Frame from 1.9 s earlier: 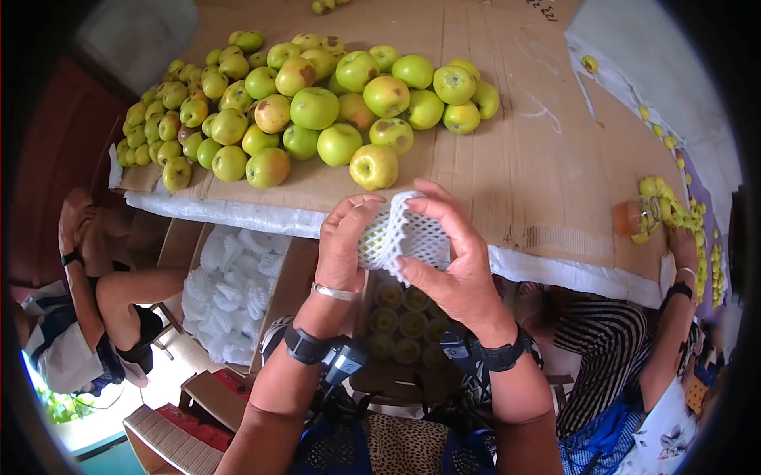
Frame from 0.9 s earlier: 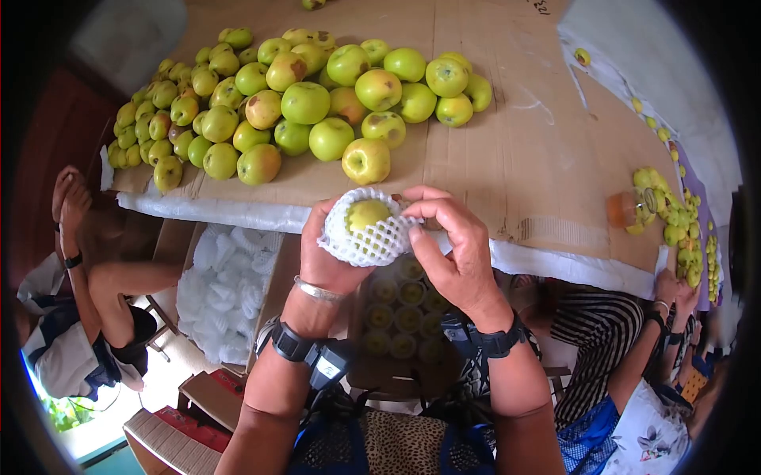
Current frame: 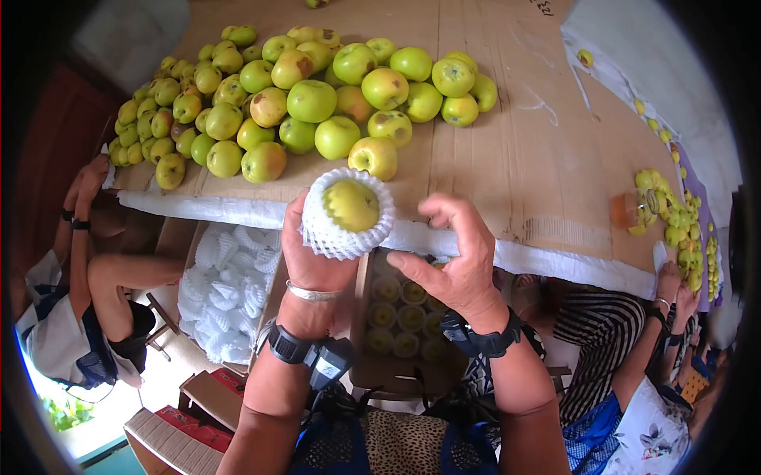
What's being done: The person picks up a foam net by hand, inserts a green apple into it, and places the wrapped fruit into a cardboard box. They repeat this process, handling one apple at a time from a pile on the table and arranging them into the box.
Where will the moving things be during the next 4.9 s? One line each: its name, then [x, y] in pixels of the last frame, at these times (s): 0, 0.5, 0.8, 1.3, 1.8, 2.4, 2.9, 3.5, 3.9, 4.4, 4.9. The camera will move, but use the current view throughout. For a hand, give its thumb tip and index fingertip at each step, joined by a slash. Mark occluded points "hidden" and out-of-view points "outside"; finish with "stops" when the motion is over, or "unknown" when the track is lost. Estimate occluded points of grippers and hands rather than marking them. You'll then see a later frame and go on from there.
green apple: [351, 209] [402, 227] [396, 227] [397, 228] [405, 228] [412, 226] [375, 229] [415, 230] [413, 244] [418, 242] [418, 303]
white foam net: [345, 226] [393, 233] [395, 224] [398, 213] [404, 224] [413, 233] [379, 244] [415, 234] [413, 246] [416, 244] [411, 304]
left hand: [297, 196]/[337, 172] [358, 202]/[393, 185] [402, 235]/[380, 190] [417, 243]/[377, 185] [406, 241]/[397, 188] [400, 229]/[416, 211] [355, 223]/[373, 193] [379, 218]/[407, 205] [394, 226]/[406, 217] [402, 229]/[420, 223] [298, 197]/[315, 194]
right hand: [386, 264]/[421, 204] [373, 266]/[418, 183] [389, 248]/[414, 186] [425, 210]/[415, 184] [444, 202]/[417, 185] [476, 193]/[435, 177] [431, 237]/[418, 217] [445, 235]/[427, 224] [446, 239]/[430, 220] [433, 243]/[421, 221] [425, 303]/[418, 293]

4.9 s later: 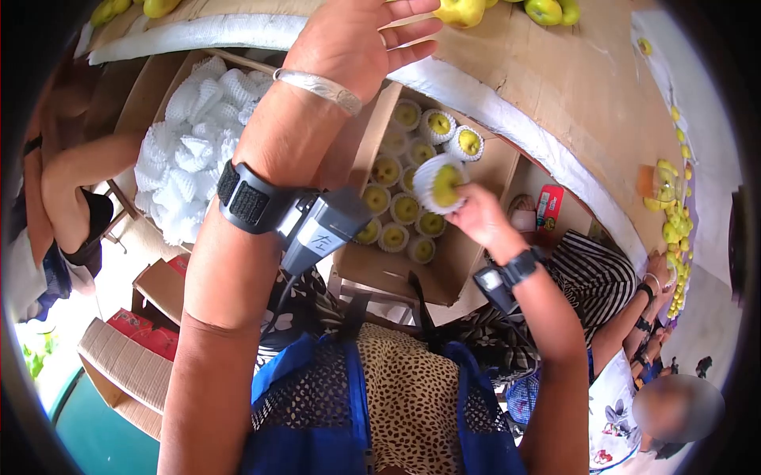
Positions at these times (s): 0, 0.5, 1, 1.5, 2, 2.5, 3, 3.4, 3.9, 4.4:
green apple: [446, 185] [401, 152] [394, 145] [396, 144] [398, 144] [395, 144] [437, 170] [455, 172] stops
white foam net: [436, 185] [400, 152] [394, 145] [396, 144] [398, 144] [395, 144] [433, 170] [451, 172] stops
left hand: outside outside outside outside/[431, 6] outside/[434, 8] outside/[451, 2] [414, 4]/[443, 14] [450, 3]/[459, 21] [466, 14]/[470, 30] [472, 18]/[480, 23]
right hand: [457, 186]/[445, 175] [407, 153]/[406, 151] [396, 146]/[403, 140] [396, 140]/[400, 142] [397, 146]/[404, 144] [394, 144]/[401, 142] [429, 174]/[433, 173] [442, 174]/[447, 172] [457, 171]/[452, 170] [448, 178]/[451, 172]

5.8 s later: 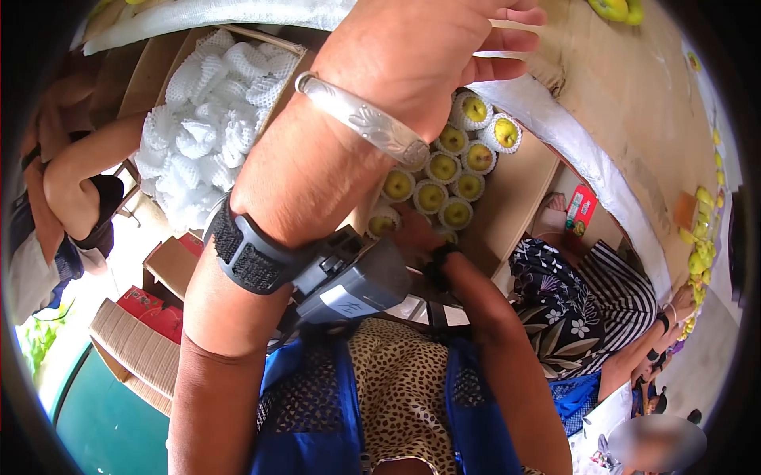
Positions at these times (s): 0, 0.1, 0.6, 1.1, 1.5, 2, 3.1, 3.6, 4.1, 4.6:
white foam net: hidden hidden hidden hidden hidden hidden hidden [201, 68] [696, 202] [645, 127]
right hand: [387, 236]/[394, 206] [387, 236]/[393, 204] [402, 210]/[404, 210] [379, 235]/[376, 225] [437, 270]/[424, 234] [446, 267]/[453, 254] [431, 272]/[431, 248] [444, 253]/[454, 228] [710, 220]/[702, 161] [682, 146]/[662, 117]

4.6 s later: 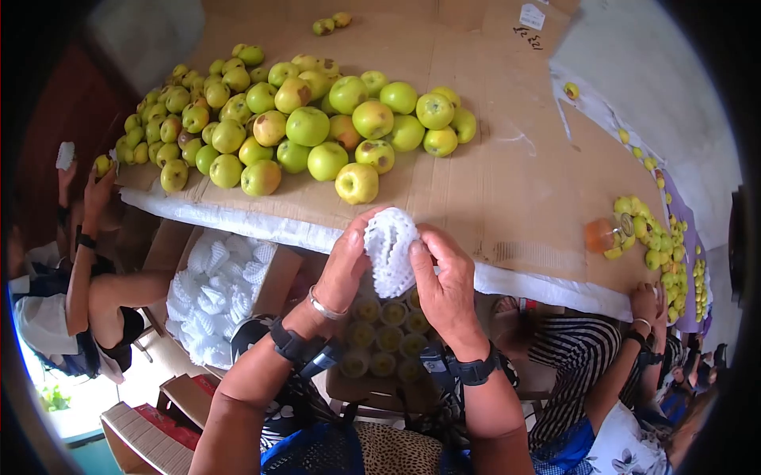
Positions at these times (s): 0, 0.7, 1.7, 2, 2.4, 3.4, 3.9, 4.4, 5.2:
white foam net: [391, 251] [361, 237] [386, 244] [385, 243] [378, 239] [371, 228] [345, 218] [373, 238] [367, 275]
left hand: [357, 227]/[383, 205] [353, 227]/[359, 211] [362, 239]/[366, 226] [345, 221]/[349, 207] [361, 241]/[364, 230] [374, 258]/[360, 225] [345, 242]/[344, 229] [357, 273]/[357, 271] [344, 285]/[343, 281]
right hand: [411, 244]/[408, 235] [406, 222]/[385, 215] [422, 226]/[394, 219] [411, 220]/[397, 214] [404, 220]/[401, 208] [396, 241]/[391, 228] [405, 235]/[404, 211] [401, 233]/[394, 231] [378, 248]/[368, 238]

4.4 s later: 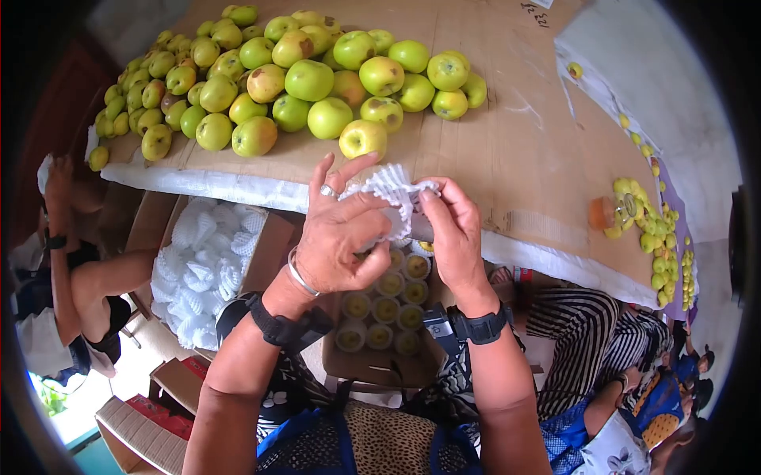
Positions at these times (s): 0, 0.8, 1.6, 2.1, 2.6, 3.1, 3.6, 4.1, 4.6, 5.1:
white foam net: [392, 199] [388, 241] [343, 223] [322, 188] [386, 202] [393, 218] [254, 156] [265, 162] [281, 166] [297, 164]
yellow-green apple: [363, 140] [363, 140] [363, 140] [363, 140] [363, 140] [363, 140] [363, 140] [363, 140] [356, 144] [407, 131]
left hand: [374, 239]/[376, 237] [365, 253]/[364, 249] [307, 194]/[309, 189] [286, 167]/[286, 164] [330, 182]/[338, 168] [406, 240]/[393, 194] [224, 157]/[246, 139] [255, 160]/[256, 146] [277, 164]/[267, 148] [296, 163]/[282, 142]
right hand: [422, 195]/[414, 192] [397, 211]/[384, 200] [393, 204]/[363, 201] [385, 203]/[343, 196] [395, 201]/[368, 184] [402, 202]/[372, 191] [380, 199]/[384, 190] [366, 185]/[388, 137] [352, 158]/[387, 135] [431, 131]/[413, 123]

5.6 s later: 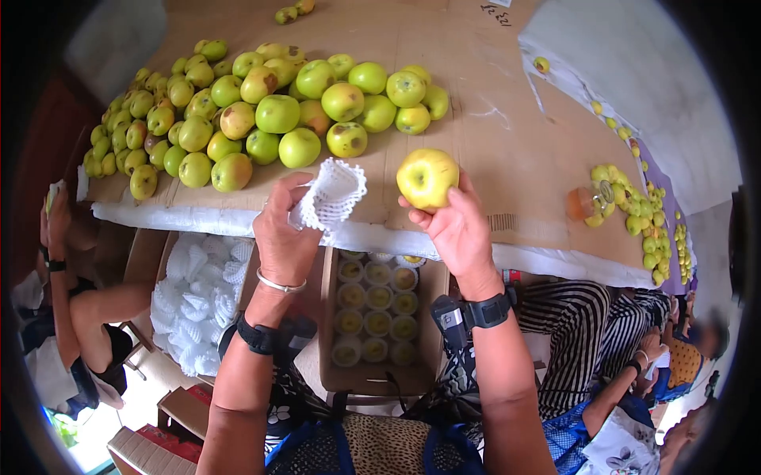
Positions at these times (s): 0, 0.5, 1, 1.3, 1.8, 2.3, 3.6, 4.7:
white foam net: [329, 196] [353, 196] [361, 204] [356, 203] [355, 203] [361, 202] [382, 200] [371, 203]
yellow-green apple: [428, 179] [452, 196] [452, 197] [460, 200] [448, 198] [450, 200] [431, 205] [398, 221]
left hand: [323, 214]/[309, 179] [336, 213]/[329, 173] [336, 218]/[339, 176] [338, 216]/[335, 175] [329, 219]/[331, 175] [340, 218]/[338, 177] [364, 224]/[363, 181] [359, 210]/[360, 209]
right hand: [452, 187]/[433, 157] [424, 221]/[482, 159] [478, 202]/[440, 185] [490, 195]/[425, 188] [447, 197]/[455, 169] [482, 190]/[440, 182] [428, 220]/[430, 183] [390, 244]/[414, 181]

